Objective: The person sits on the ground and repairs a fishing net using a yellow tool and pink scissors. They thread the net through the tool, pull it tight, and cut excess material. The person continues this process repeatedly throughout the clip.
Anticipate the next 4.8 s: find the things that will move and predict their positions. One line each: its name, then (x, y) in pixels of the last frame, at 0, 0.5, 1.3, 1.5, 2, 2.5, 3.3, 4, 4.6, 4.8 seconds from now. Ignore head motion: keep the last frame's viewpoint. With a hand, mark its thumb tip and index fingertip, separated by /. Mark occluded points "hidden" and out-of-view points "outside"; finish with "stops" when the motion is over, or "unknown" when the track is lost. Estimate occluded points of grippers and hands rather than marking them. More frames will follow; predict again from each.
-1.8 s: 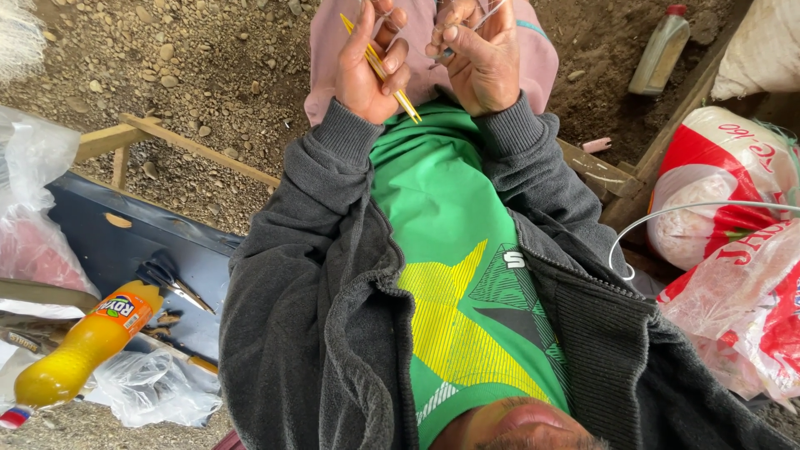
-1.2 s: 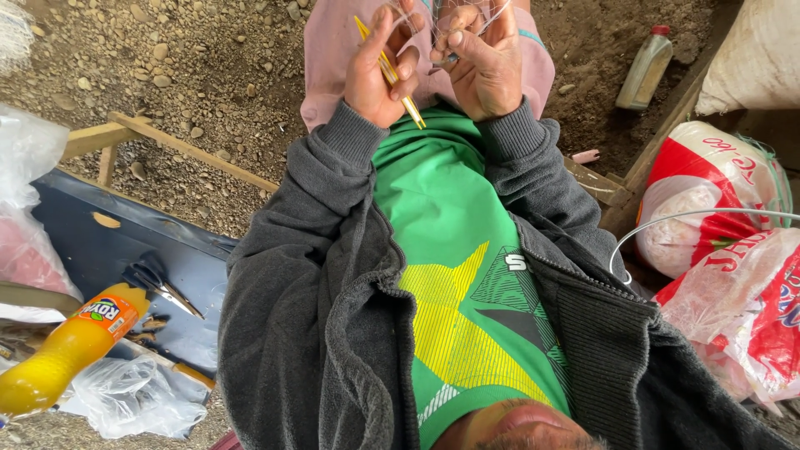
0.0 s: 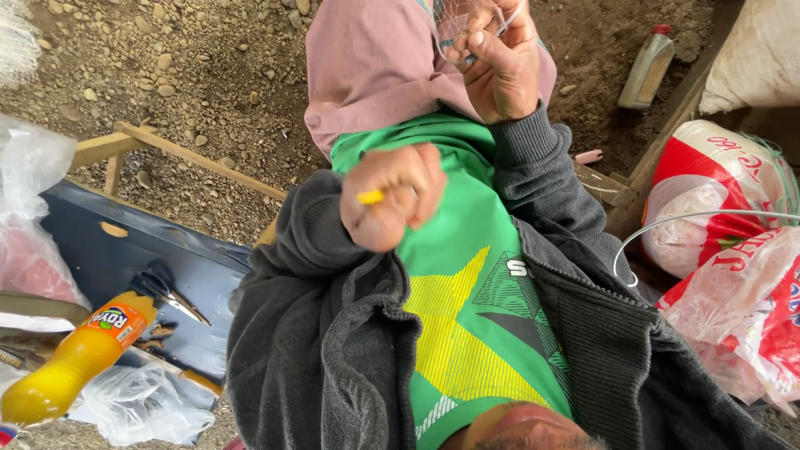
yellow netting needle: (371, 198) (399, 116) (426, 111) (422, 106) (425, 103) (429, 100) (437, 17) (435, 17) (455, 24) (444, 11)
left hand: (416, 189)/(422, 212) (429, 92)/(434, 100) (450, 89)/(462, 101) (441, 82)/(455, 97) (441, 84)/(448, 89) (443, 84)/(457, 86) (419, 31)/outside (414, 33)/outside (418, 46)/(444, 12) (405, 26)/outside
right hand: (470, 32)/(486, 6) (476, 31)/(493, 9) (479, 32)/(491, 13) (481, 31)/(494, 13) (485, 30)/(495, 15) (488, 26)/(497, 14) (494, 31)/(500, 14) (478, 37)/(502, 9) stops

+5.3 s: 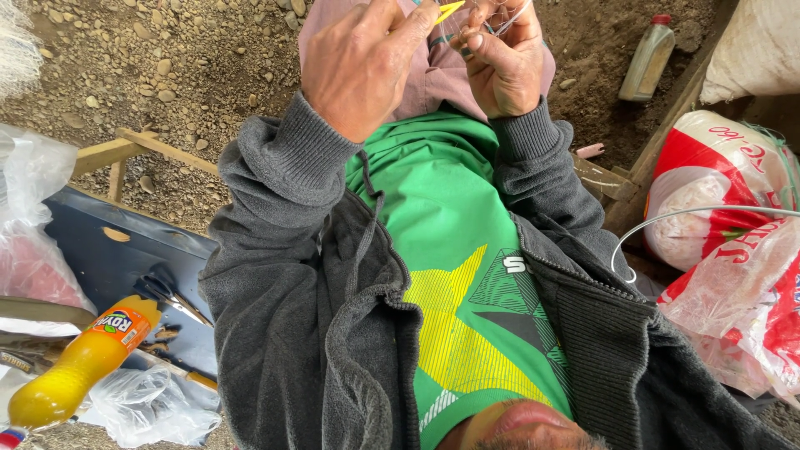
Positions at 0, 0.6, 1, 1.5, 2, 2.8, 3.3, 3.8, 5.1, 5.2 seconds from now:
yellow netting needle: (444, 13) (444, 16) (444, 16) (443, 17) (442, 19) (428, 41) (448, 53) (477, 67) (458, 19) (459, 22)
clear fishing net with white cord: (465, 25) (465, 25) (465, 25) (464, 26) (464, 26) (463, 28) (465, 26) (461, 18) (464, 49) (466, 49)
left hand: (405, 39)/outside (409, 41)/(436, 6) (410, 41)/(437, 10) (408, 40)/(437, 11) (406, 41)/(434, 12) (405, 43)/(427, 32) (427, 51)/(448, 36) (483, 71)/(488, 49) (459, 30)/(447, 16) (462, 30)/(448, 22)
right hand: (469, 35)/(490, 5) (468, 35)/(490, 9) (466, 34)/(488, 9) (465, 37)/(488, 7) (466, 36)/(488, 11) (478, 40)/(481, 5) (472, 49)/(473, 15) (447, 63)/(462, 36) (444, 84)/(448, 51) (447, 83)/(451, 64)

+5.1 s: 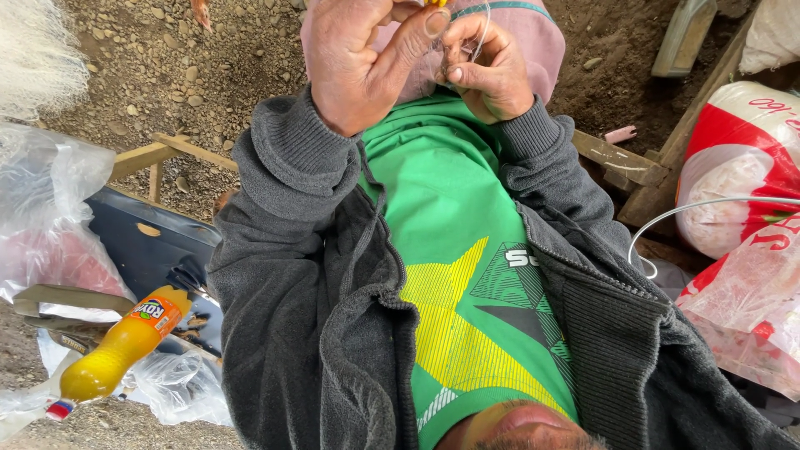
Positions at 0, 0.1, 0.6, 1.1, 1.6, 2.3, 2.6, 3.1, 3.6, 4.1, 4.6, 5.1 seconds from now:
yellow netting needle: (438, 4) (439, 7) (434, 7) (409, 5) outside outside outside (387, 59) (408, 62) (392, 56) (395, 50) (435, 64)
clear fishing net with white cord: (462, 35) (465, 35) (462, 35) (453, 39) (444, 38) (441, 37) (442, 37) (445, 40) (445, 40) (442, 36) (440, 39) (443, 26)
left hand: (438, 16)/(428, 2) (441, 15)/(429, 8) (436, 16)/(428, 5) (416, 20)/outside (326, 2)/outside outside (275, 1)/outside (368, 53)/(378, 37) (399, 61)/(401, 54) (401, 53)/(403, 50) (408, 54)/(411, 47) (455, 105)/(458, 70)
right hand: (444, 73)/(447, 39) (447, 72)/(452, 52) (452, 67)/(453, 61) (455, 62)/(455, 59) (449, 65)/(453, 62) (446, 68)/(447, 63) (446, 68)/(447, 65) (445, 62)/(448, 61) (445, 62)/(446, 61) (440, 66)/(442, 65) (435, 69)/(438, 71) (440, 74)/(433, 73)

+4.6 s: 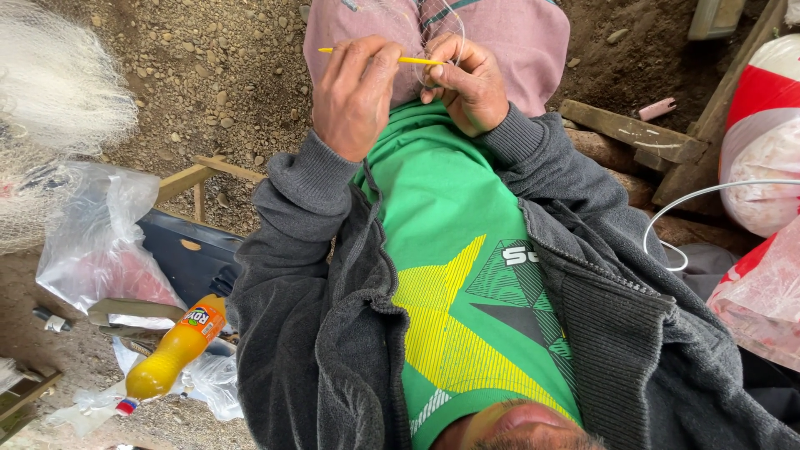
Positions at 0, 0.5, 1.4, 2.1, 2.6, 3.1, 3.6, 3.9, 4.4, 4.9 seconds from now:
yellow netting needle: (381, 56) (421, 65) (373, 127) (410, 81) (383, 123) (329, 126) (398, 142) (404, 137) (410, 135) (398, 128)
clear fishing net with white cord: (430, 37) (431, 24) (434, 40) (431, 37) (432, 46) (436, 59) (430, 66) (428, 68) (426, 70) (434, 60)
left hand: (395, 58)/(397, 51) (447, 104)/(444, 69) (369, 130)/(377, 114) (403, 86)/(385, 55) (379, 138)/(387, 129) (344, 130)/(352, 120) (411, 136)/(413, 127) (417, 132)/(418, 125) (424, 130)/(427, 124) (415, 124)/(413, 117)
right hand: (428, 69)/(432, 70) (433, 73)/(427, 73) (428, 67)/(430, 67) (430, 73)/(434, 70) (433, 76)/(436, 75) (431, 98)/(432, 97) (431, 103)/(430, 99) (428, 105)/(429, 102) (425, 107)/(427, 103) (435, 93)/(437, 93)

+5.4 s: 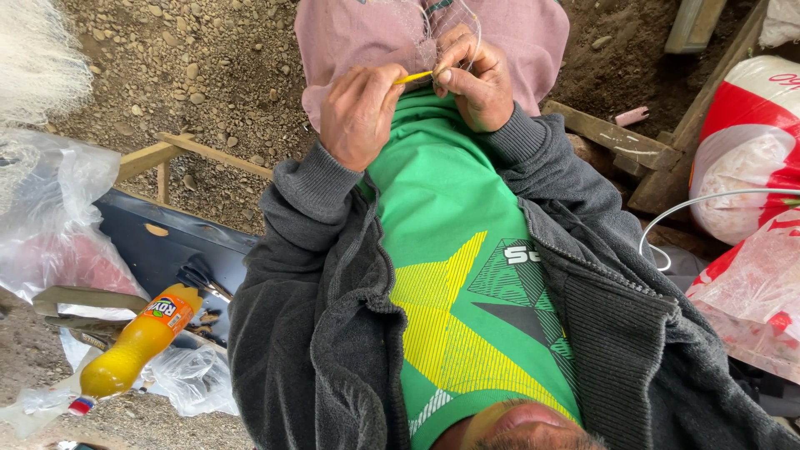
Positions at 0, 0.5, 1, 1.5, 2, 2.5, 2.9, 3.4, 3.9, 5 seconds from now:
yellow netting needle: (402, 80) (395, 73) (411, 74) (361, 82) (349, 56) (396, 107) (363, 99) (396, 114) (411, 94) (375, 74)
left hand: (405, 80)/(401, 74) (424, 84)/(414, 57) (439, 81)/(447, 63) (368, 89)/(384, 78) (382, 56)/(385, 57) (420, 122)/(426, 126) (365, 114)/(370, 100) (414, 109)/(416, 106) (430, 101)/(420, 115) (400, 65)/(402, 61)
right hand: (436, 71)/(441, 72) (434, 74)/(439, 77) (428, 81)/(423, 76) (425, 59)/(430, 61) (427, 62)/(431, 63) (429, 67)/(435, 68) (429, 71)/(432, 69) (427, 78)/(429, 76) (425, 81)/(428, 81) (447, 59)/(436, 67)

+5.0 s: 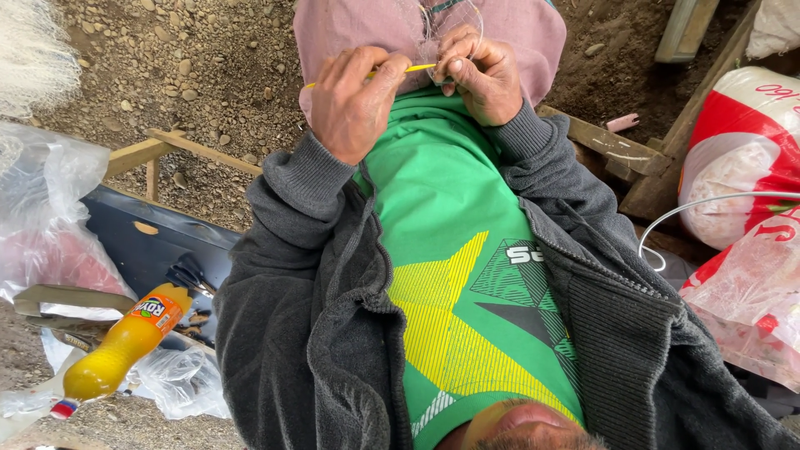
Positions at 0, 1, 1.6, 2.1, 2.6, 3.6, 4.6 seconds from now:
yellow netting needle: (378, 75) (444, 96) (403, 98) (423, 101) (417, 91) (386, 83) (381, 128)
clear fishing net with white cord: (438, 32) (438, 32) (436, 40) (444, 21) (446, 13) (433, 36) (438, 36)
left hand: (403, 67)/(405, 63) (452, 104)/(460, 101) (400, 96)/(398, 79) (427, 88)/(412, 51) (421, 77)/(419, 44) (381, 87)/(388, 73) (403, 121)/(403, 99)
right hand: (449, 62)/(437, 70) (443, 68)/(437, 72) (444, 82)/(436, 61) (447, 50)/(446, 48) (450, 55)/(447, 51) (437, 73)/(431, 64) (435, 80)/(436, 75)

